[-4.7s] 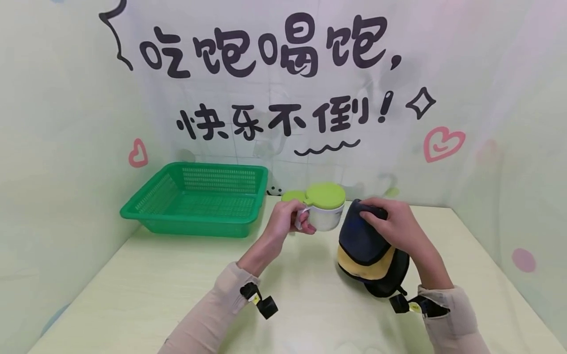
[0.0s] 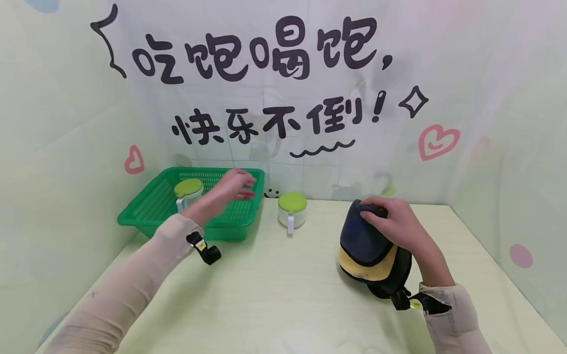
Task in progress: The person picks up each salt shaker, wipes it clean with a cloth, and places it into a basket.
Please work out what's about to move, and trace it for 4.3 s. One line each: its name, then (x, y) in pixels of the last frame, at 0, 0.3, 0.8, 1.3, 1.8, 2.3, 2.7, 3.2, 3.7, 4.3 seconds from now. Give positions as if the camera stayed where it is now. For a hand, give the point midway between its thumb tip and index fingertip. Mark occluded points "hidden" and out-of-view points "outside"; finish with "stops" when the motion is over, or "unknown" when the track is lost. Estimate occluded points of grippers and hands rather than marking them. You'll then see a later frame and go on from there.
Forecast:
clear salt shaker with green lid: (292, 210) (292, 210) (292, 210) (292, 210) (292, 210) (292, 210) (292, 213) (291, 213) (300, 204) (317, 210)
navy and yellow cloth: (372, 249) (373, 249) (374, 250) (373, 251) (372, 251) (371, 252) (372, 252) (371, 252) (371, 253) (361, 256)
left hand: (245, 177) (265, 191) (277, 214) (282, 216) (285, 218) (285, 217) (283, 218) (276, 214) (281, 208) (292, 210)
right hand: (352, 210) (352, 210) (352, 210) (350, 211) (350, 211) (348, 213) (348, 213) (348, 213) (346, 214) (336, 219)

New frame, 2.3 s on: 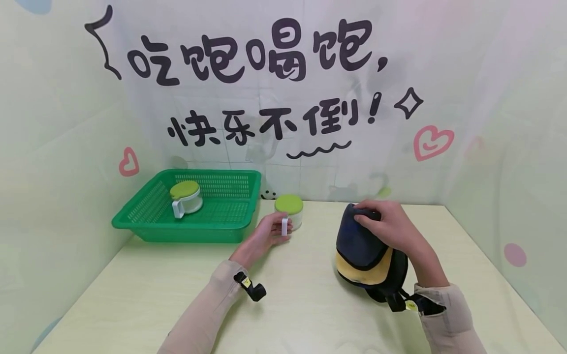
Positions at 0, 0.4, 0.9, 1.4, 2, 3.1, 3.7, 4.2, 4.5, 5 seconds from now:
clear salt shaker with green lid: (289, 211) (289, 214) (288, 214) (297, 205) (314, 210) (323, 207) (320, 206) stops
navy and yellow cloth: (369, 253) (369, 252) (368, 252) (368, 253) (358, 257) (338, 267) stops
left hand: (282, 219) (280, 219) (273, 215) (278, 210) (289, 211) (296, 217) (294, 215) stops
right hand: (345, 213) (345, 213) (345, 213) (343, 214) (333, 219) (310, 231) (311, 231) (310, 234) (311, 235) (312, 230)

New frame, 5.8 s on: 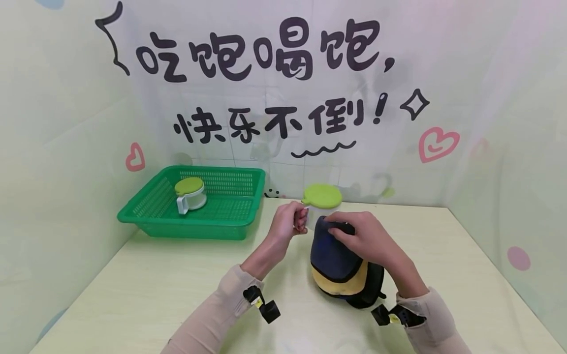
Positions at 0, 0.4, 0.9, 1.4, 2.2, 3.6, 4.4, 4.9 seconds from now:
navy and yellow cloth: (343, 265) (344, 270) (345, 267) (345, 268) (346, 262) (354, 268) (355, 268) (357, 261)
right hand: (318, 228) (317, 233) (320, 230) (320, 230) (322, 225) (328, 228) (329, 229) (332, 222)

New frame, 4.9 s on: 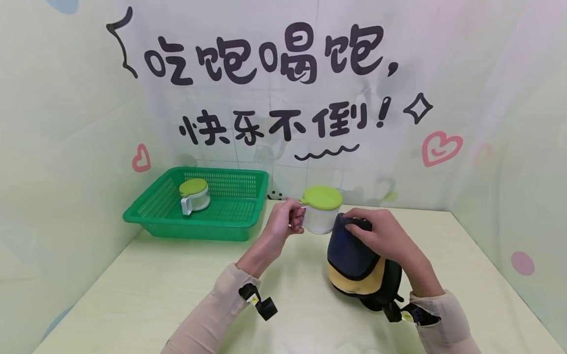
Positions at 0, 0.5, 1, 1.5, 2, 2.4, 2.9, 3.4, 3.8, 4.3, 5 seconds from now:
clear salt shaker with green lid: (321, 209) (320, 210) (321, 210) (324, 215) (324, 217) (324, 217) (325, 218) (328, 223) (325, 221) (327, 222) (327, 232)

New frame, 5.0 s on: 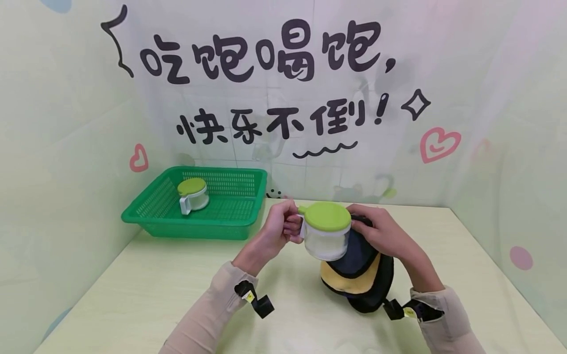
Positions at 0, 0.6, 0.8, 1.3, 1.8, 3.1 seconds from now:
clear salt shaker with green lid: (326, 230) (330, 245) (333, 248) (334, 247) (317, 226) hidden
navy and yellow cloth: (358, 266) (347, 281) (345, 285) (346, 285) (356, 265) hidden
right hand: (335, 219) (328, 226) (325, 230) (325, 230) (332, 220) unknown

